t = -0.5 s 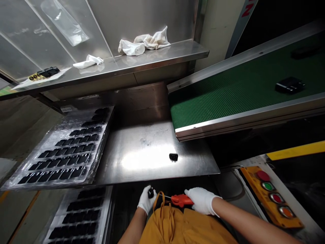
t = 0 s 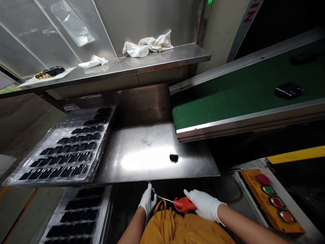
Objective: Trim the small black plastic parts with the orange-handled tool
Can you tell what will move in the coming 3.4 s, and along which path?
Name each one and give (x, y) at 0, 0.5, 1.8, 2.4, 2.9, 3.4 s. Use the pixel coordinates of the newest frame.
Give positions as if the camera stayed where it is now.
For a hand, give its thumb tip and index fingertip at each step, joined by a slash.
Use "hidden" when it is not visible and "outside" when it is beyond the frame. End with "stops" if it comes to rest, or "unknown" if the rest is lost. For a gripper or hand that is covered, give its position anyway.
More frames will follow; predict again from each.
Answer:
orange-handled tool: (183, 205) (186, 206) (183, 197) (183, 200) (182, 197) (181, 197)
small black plastic part: (152, 195) hidden (155, 187) (157, 191) (157, 195) (157, 190)
right hand: (198, 211)/(184, 191) (201, 213)/(188, 193) (196, 207)/(191, 200) (196, 209)/(192, 203) (192, 208)/(192, 204) (194, 207)/(189, 201)

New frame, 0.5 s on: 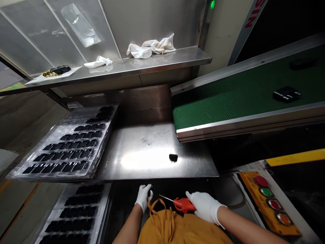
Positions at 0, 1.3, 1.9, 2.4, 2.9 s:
orange-handled tool: (183, 205) (181, 196) (181, 199) (180, 196) (179, 196)
small black plastic part: hidden (154, 186) (156, 189) (155, 193) (156, 189)
right hand: (198, 212)/(186, 193) (193, 206)/(189, 199) (194, 207)/(190, 202) (189, 207)/(190, 203) (191, 206)/(187, 201)

